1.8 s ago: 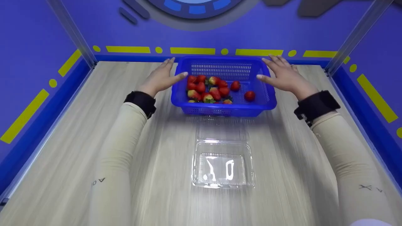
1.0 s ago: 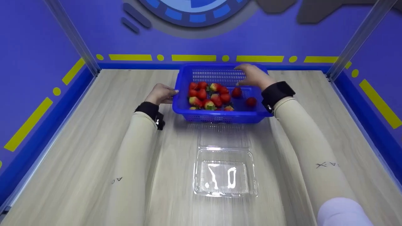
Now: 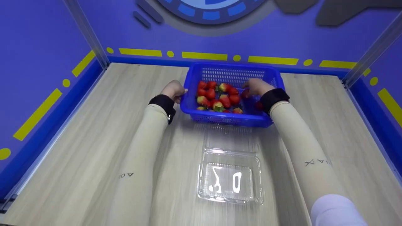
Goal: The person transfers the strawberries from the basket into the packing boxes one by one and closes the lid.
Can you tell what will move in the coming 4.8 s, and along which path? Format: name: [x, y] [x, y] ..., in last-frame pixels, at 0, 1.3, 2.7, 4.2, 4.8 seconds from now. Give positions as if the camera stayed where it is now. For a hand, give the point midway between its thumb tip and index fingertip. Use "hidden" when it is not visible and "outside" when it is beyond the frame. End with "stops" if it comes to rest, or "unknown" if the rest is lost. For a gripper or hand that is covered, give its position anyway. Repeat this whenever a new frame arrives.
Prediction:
red cherry with stem: [244, 94] [247, 86] [251, 110] [231, 182] [232, 182]
left hand: [188, 96] [188, 95] [198, 123] [205, 172] [206, 172]
right hand: [246, 95] [248, 93] [251, 115] [234, 186] [235, 187]

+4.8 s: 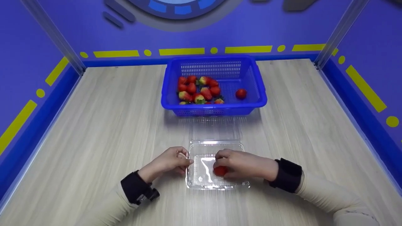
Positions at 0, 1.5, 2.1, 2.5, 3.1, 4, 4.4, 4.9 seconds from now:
left hand: [193, 163] [169, 93] [166, 84] [169, 89] [169, 91] [171, 92] stops
right hand: [223, 174] [224, 96] [226, 71] [228, 68] [230, 81] [245, 94] [245, 94] [242, 92]

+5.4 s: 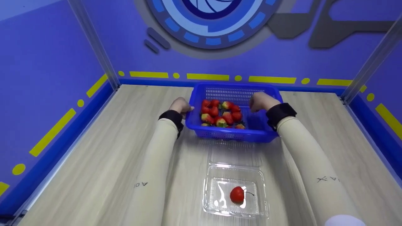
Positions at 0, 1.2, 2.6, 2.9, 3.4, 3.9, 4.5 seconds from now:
red cherry with stem: hidden [252, 104] [251, 200] [250, 202] [248, 203] stops
right hand: [256, 113] [252, 110] [249, 206] stops

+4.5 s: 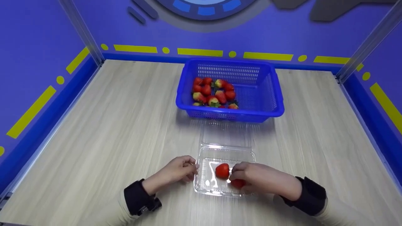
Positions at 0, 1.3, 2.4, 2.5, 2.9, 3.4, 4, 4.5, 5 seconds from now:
red cherry with stem: [230, 95] [230, 95] [230, 95] [230, 95] [230, 95] [230, 95] [229, 96] [229, 96] [231, 86]
left hand: [201, 170] [185, 65] [186, 87] stops
right hand: [240, 187] [254, 77] [241, 78] [240, 79] [235, 90] [232, 96] [232, 99] [232, 99] [237, 89]

